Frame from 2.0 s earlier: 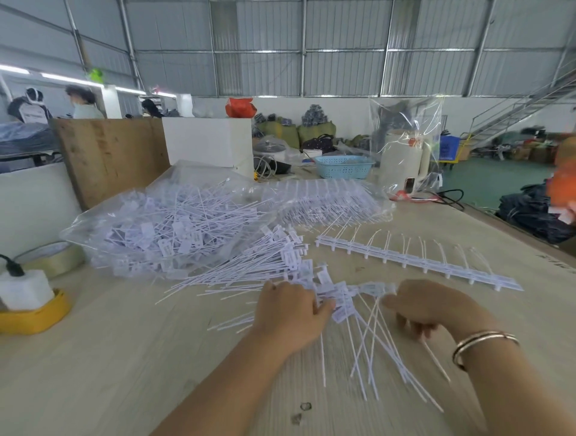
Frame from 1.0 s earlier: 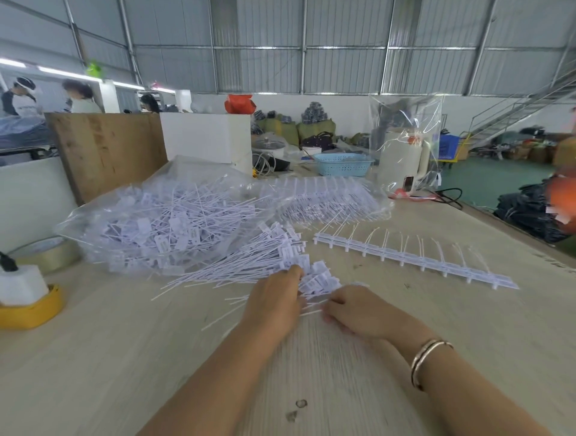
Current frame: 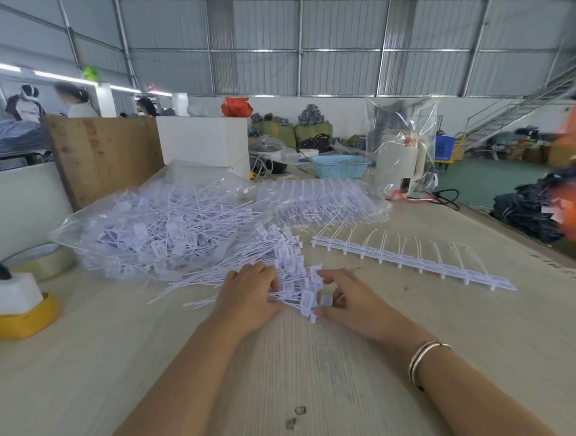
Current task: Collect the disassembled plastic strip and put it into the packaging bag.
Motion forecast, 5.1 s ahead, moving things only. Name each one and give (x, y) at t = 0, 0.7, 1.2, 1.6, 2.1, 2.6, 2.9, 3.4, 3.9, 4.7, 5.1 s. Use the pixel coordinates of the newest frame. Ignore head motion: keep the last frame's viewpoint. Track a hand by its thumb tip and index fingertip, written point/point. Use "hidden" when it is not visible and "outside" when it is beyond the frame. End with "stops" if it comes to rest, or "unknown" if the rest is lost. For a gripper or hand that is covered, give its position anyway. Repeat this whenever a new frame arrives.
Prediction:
strip of white plastic seal ties: (410, 260) (410, 260) (411, 260) (426, 267) (390, 281) (242, 294) (228, 317) (205, 331) (202, 329) (187, 332) (184, 333)
bundle of loose white seal ties: (294, 289) (295, 279) (296, 277) (264, 274) stops
left hand: (285, 299)/(279, 285) (295, 289)/(292, 270) (310, 289)/(312, 282) (359, 271)/(363, 275) (340, 255)/(356, 259) (280, 243)/(292, 262) (297, 267)/(295, 294) (315, 292)/(304, 304) (315, 295)/(303, 305) (304, 296)/(295, 304) (300, 306)/(304, 297)
right hand: (311, 307)/(312, 269) (361, 265)/(358, 257) (358, 259)/(359, 251) (378, 259)/(368, 252) (358, 241)/(352, 260) (389, 223)/(382, 245) (348, 261)/(339, 258) (320, 296)/(317, 286) (318, 292)/(316, 285) (322, 304)/(323, 299) (319, 301)/(322, 295)

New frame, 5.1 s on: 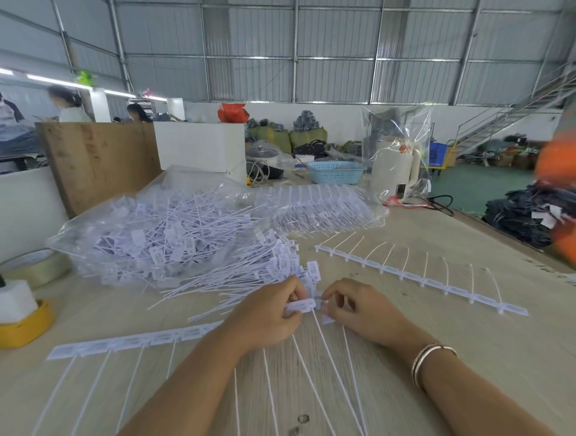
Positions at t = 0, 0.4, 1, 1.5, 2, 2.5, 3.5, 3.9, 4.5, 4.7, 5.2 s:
strip of white plastic seal ties: (187, 342) (197, 341) (198, 340) (200, 338) (195, 339) (200, 335) (213, 339) (213, 339) (208, 338) (206, 337) (202, 338)
left hand: (300, 312)/(305, 303) (315, 312)/(308, 300) (307, 309)/(292, 321) (311, 304)/(295, 316) (311, 308)/(294, 314) (304, 314)/(315, 305) (309, 317)/(289, 326) (309, 318)/(288, 323) (311, 315)/(291, 320) (309, 313)/(284, 318) (277, 316)/(279, 318)
right hand: (320, 307)/(322, 301) (313, 319)/(308, 289) (311, 312)/(314, 303) (314, 301)/(314, 301) (327, 304)/(330, 299) (312, 305)/(306, 290) (314, 314)/(315, 307) (313, 310)/(313, 307) (319, 295)/(321, 310) (345, 278)/(350, 291) (321, 316)/(318, 316)

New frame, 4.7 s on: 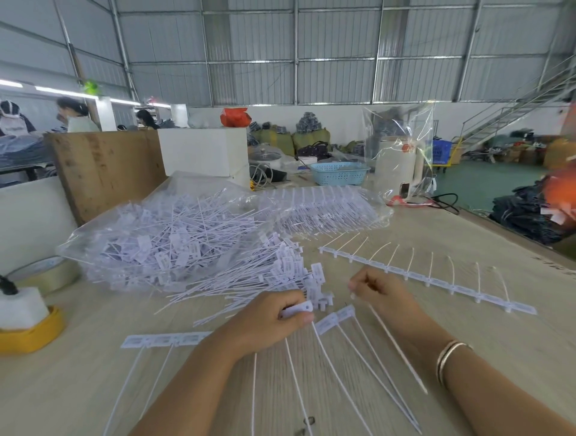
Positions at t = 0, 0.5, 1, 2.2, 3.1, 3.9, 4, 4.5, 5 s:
strip of white plastic seal ties: (212, 340) (208, 341) (248, 322) (248, 324) (242, 323) (266, 321) stops
left hand: (313, 315)/(289, 321) (282, 318)/(283, 320) (324, 309)/(326, 283) (318, 308)/(311, 312) (304, 294)/(303, 301) (307, 296)/(310, 294) (308, 297)/(305, 307) (315, 300)/(309, 303) (316, 300)/(310, 303)
right hand: (348, 279)/(353, 292) (325, 318)/(322, 317) (324, 308)/(317, 286) (320, 303)/(314, 305) (313, 323)/(307, 321) (318, 305)/(310, 290) (317, 307)/(311, 292) (313, 301)/(310, 299) (315, 300)/(309, 300)

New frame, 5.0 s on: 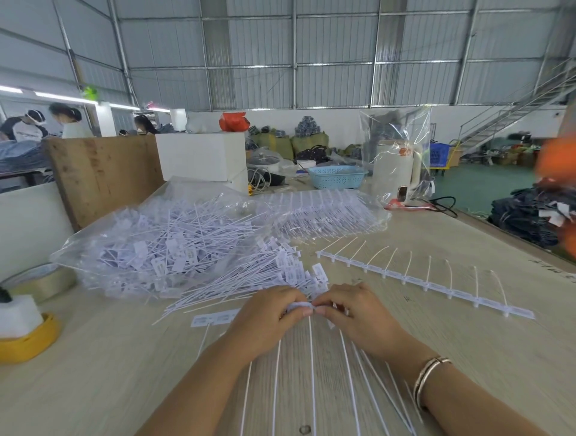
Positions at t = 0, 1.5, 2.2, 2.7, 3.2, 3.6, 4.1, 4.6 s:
strip of white plastic seal ties: (265, 327) (259, 325) (275, 324) (278, 325) (275, 323) (277, 324) (269, 327) (283, 326)
left hand: (312, 306)/(307, 308) (287, 299)/(306, 274) (306, 297)/(294, 309) (309, 302)/(297, 311) (312, 299)/(296, 306) (311, 294)/(304, 303) (292, 298)/(305, 301) (306, 304)/(315, 284)
right hand: (311, 305)/(306, 306) (321, 297)/(313, 289) (318, 310)/(308, 296) (308, 308)/(310, 302) (316, 298)/(313, 309) (320, 295)/(315, 304) (310, 325)/(306, 314) (303, 315)/(299, 289)

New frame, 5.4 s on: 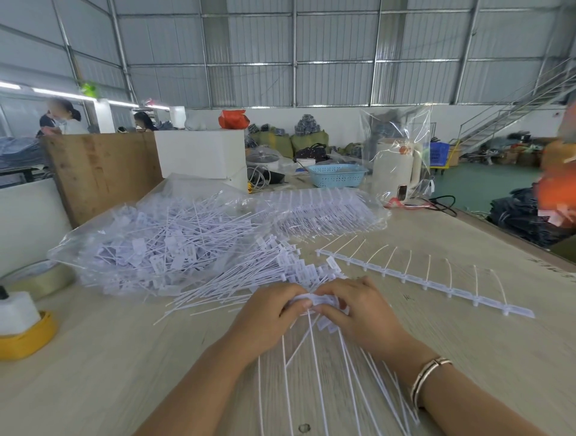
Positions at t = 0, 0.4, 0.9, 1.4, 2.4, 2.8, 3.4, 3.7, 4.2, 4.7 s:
strip of white plastic seal ties: (301, 319) (299, 316) (288, 320) (281, 318) (317, 295) (314, 288) (334, 269) (329, 275) (317, 283) (303, 291)
bundle of loose white seal ties: (277, 274) (277, 274) (277, 274) (277, 274) (277, 274) (277, 274) (290, 284) (289, 284) (284, 274) (283, 278)
left hand: (309, 298)/(311, 304) (311, 296)/(312, 299) (314, 301)/(315, 297) (297, 283)/(301, 289) (291, 280)/(300, 278) (305, 287)/(296, 261) (331, 322)/(322, 285) (278, 294)/(292, 272) (279, 289)/(284, 289) (268, 246)/(300, 284)
right hand: (313, 304)/(313, 294) (313, 299)/(310, 293) (323, 286)/(324, 303) (317, 318)/(318, 315) (342, 278)/(336, 273) (339, 275)/(334, 268) (361, 266)/(360, 257) (358, 271)/(354, 264) (344, 274)/(341, 271) (330, 285)/(330, 284)

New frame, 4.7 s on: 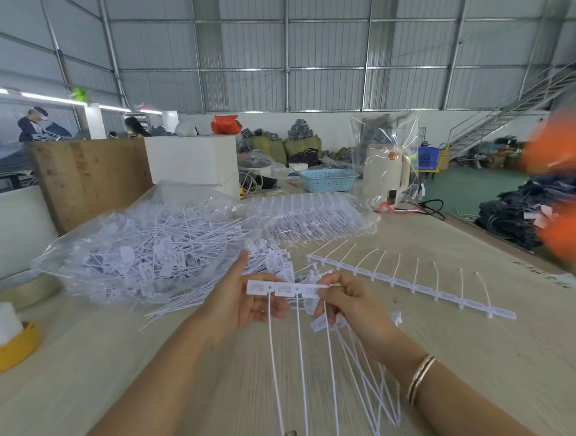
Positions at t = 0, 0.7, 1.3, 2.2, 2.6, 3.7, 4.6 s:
strip of white plastic seal ties: (291, 297) (288, 312) (275, 312) (291, 309) (286, 310) hidden hidden
small bunch of white seal ties: (362, 358) (362, 358) (362, 358) (362, 358) (362, 358) (343, 348) (296, 332)
left hand: (256, 253)/(288, 290) (291, 312)/(296, 312) (271, 312)/(283, 310) (288, 308)/(290, 321) (289, 307)/(293, 315) (286, 297)/(266, 305) (326, 350)/(294, 341)
right hand: (318, 291)/(318, 290) (300, 306)/(302, 302) (307, 321)/(304, 306) (299, 310)/(295, 297) (300, 301)/(293, 301) (378, 305)/(412, 340) (320, 353)/(308, 365)

